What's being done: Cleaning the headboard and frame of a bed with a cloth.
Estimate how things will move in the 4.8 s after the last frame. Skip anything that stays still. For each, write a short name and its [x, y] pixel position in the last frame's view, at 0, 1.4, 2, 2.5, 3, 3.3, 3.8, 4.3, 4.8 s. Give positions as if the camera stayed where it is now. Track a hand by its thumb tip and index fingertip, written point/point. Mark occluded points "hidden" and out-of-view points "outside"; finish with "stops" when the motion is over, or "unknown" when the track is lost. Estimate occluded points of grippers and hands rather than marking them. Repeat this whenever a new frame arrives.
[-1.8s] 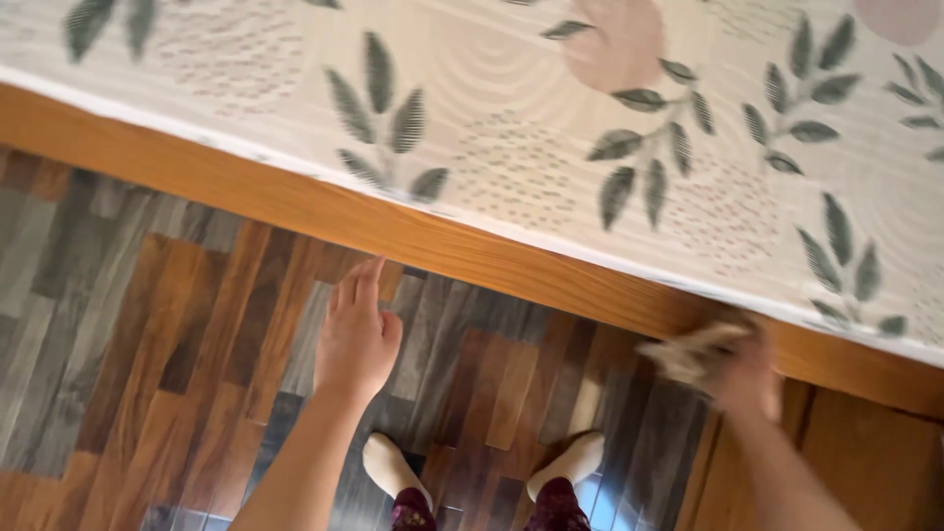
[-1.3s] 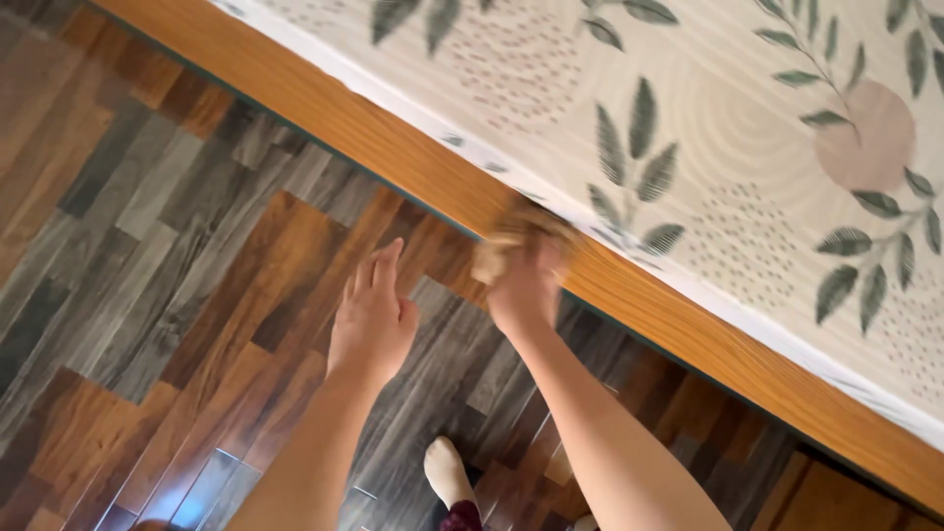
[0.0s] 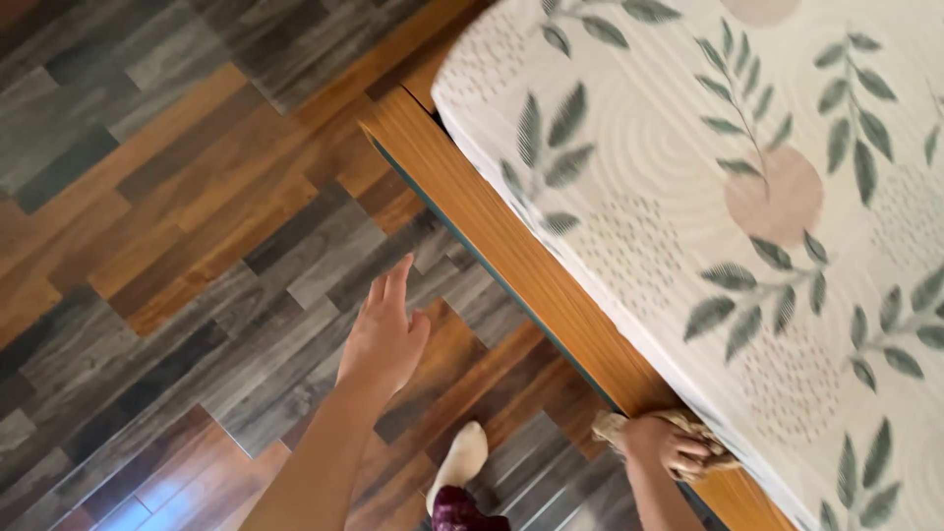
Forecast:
tan cleaning cloth: [667, 440] [429, 266] [383, 354] [421, 203] [427, 73] outside outside outside outside
left hand: [414, 315]/[402, 256] [66, 267]/[49, 204] [44, 254]/[42, 159] outside outside outside outside outside outside
right hand: [658, 418]/[710, 436] [450, 249]/[449, 239] [427, 331]/[434, 322] [505, 214]/[485, 209] [537, 52]/[515, 49] outside outside [730, 199]/[721, 167] outside

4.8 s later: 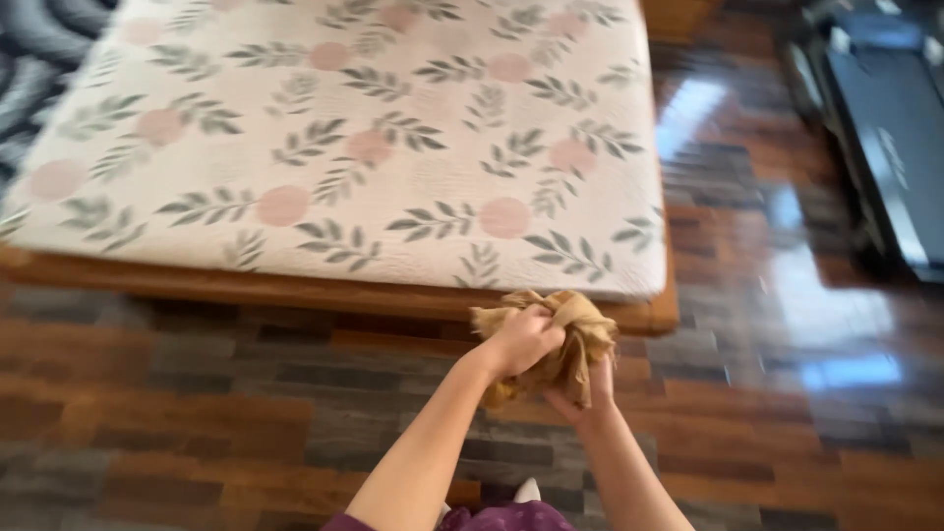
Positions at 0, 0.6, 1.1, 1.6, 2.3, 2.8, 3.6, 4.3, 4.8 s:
tan cleaning cloth: [558, 339] [546, 457] [617, 398] [588, 357] [493, 359] [556, 364] [617, 359] [505, 337] [634, 370]
left hand: [553, 324]/[557, 322] [471, 357]/[478, 345] [457, 307]/[453, 287] [451, 300]/[442, 276] [446, 301]/[442, 277] [445, 297]/[440, 273] [440, 283]/[436, 260] [445, 280]/[442, 257] [453, 288]/[450, 265]
right hand: [595, 321]/[550, 312] [589, 453]/[561, 434] [637, 402]/[629, 387] [577, 360]/[590, 349] [484, 366]/[495, 348] [536, 356]/[543, 344] [606, 374]/[611, 358] [503, 348]/[514, 333] [619, 368]/[637, 363]

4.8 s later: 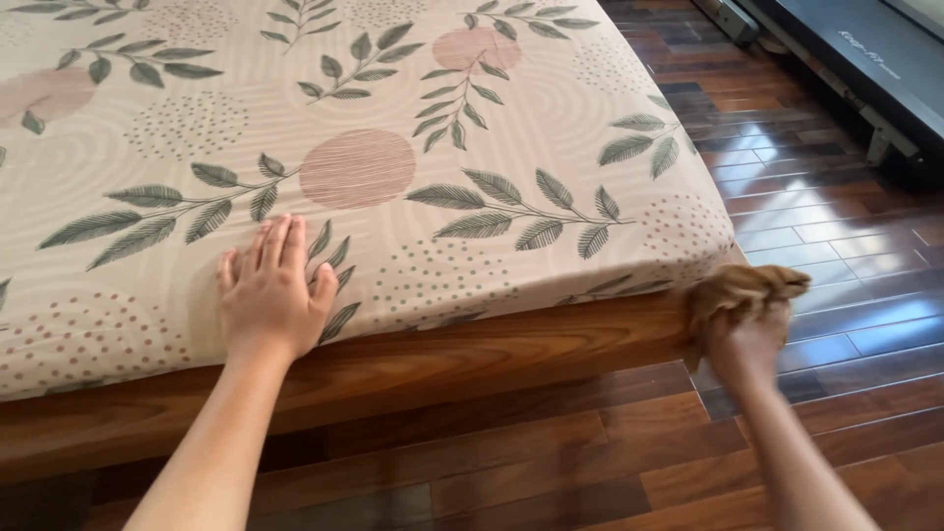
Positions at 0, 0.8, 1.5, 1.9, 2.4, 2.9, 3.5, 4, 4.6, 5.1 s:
tan cleaning cloth: [742, 299] [606, 318] [306, 320] [58, 389] [544, 261] [182, 370] [458, 329] [583, 327] [544, 363] [657, 305]
left hand: [322, 269]/[292, 218] [325, 274]/[299, 221] [57, 423]/[22, 384] outside [91, 403]/[24, 365] [30, 418]/[8, 400] [138, 400]/[128, 379] [455, 365]/[466, 327] [483, 370]/[514, 325] [487, 359]/[517, 316]
right hand: [714, 309]/[737, 287] [587, 335]/[600, 290] [302, 363]/[277, 317] [95, 403]/[33, 373] [539, 302]/[514, 258] [163, 433]/[104, 413] [450, 356]/[420, 340] [556, 368]/[556, 319] [531, 355]/[543, 350] [649, 294]/[639, 297]

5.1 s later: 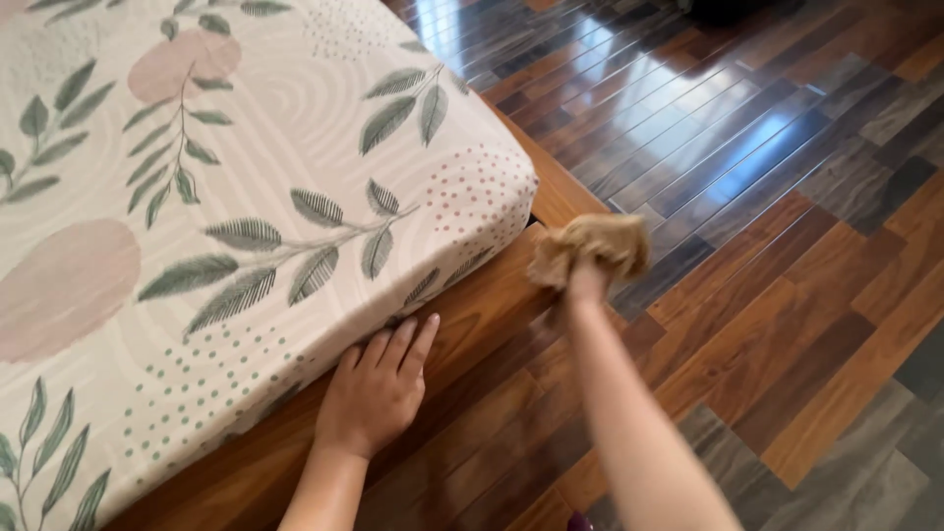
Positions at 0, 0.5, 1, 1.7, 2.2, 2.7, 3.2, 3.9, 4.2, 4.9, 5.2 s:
tan cleaning cloth: [593, 249] [530, 265] [460, 337] [493, 294] [328, 328] [126, 491] outside [325, 447] [172, 529] [275, 419] [363, 358]
left hand: [416, 372]/[430, 318] [399, 389]/[406, 322] [426, 397]/[417, 331] [374, 415]/[355, 339] outside/[91, 496] outside outside outside outside outside outside
right hand: [580, 241]/[576, 246] [508, 259]/[535, 250] [423, 407]/[421, 356] [452, 354]/[460, 283] [289, 394]/[284, 325] outside/[69, 495] outside [352, 475]/[288, 451] outside [301, 438]/[226, 425] [381, 398]/[330, 361]

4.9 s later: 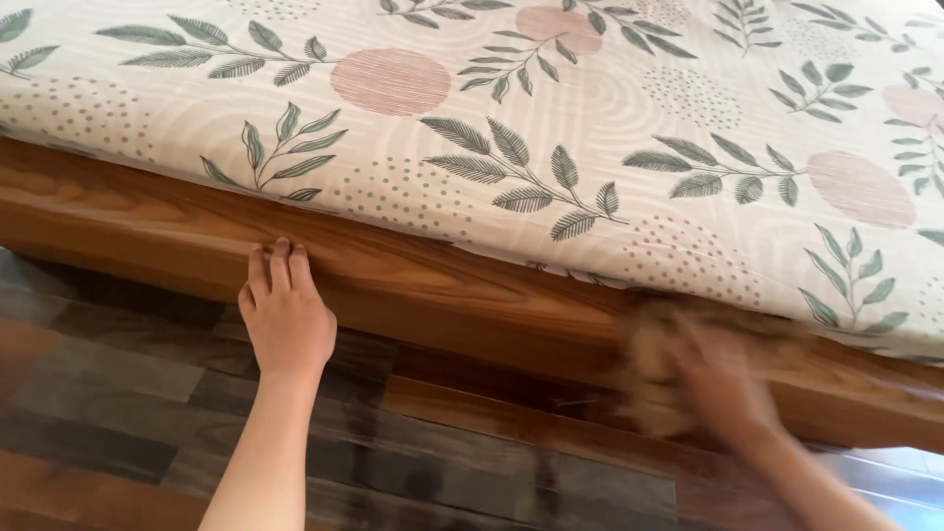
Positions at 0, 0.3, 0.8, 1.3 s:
tan cleaning cloth: [696, 361] [748, 387] [434, 280] [398, 233]
left hand: [305, 296]/[297, 248] [330, 291]/[323, 245] [333, 342]/[340, 271] [36, 376]/outside
right hand: [689, 386]/[665, 333] [721, 417]/[723, 364] [434, 321]/[407, 256] [395, 240]/[376, 202]

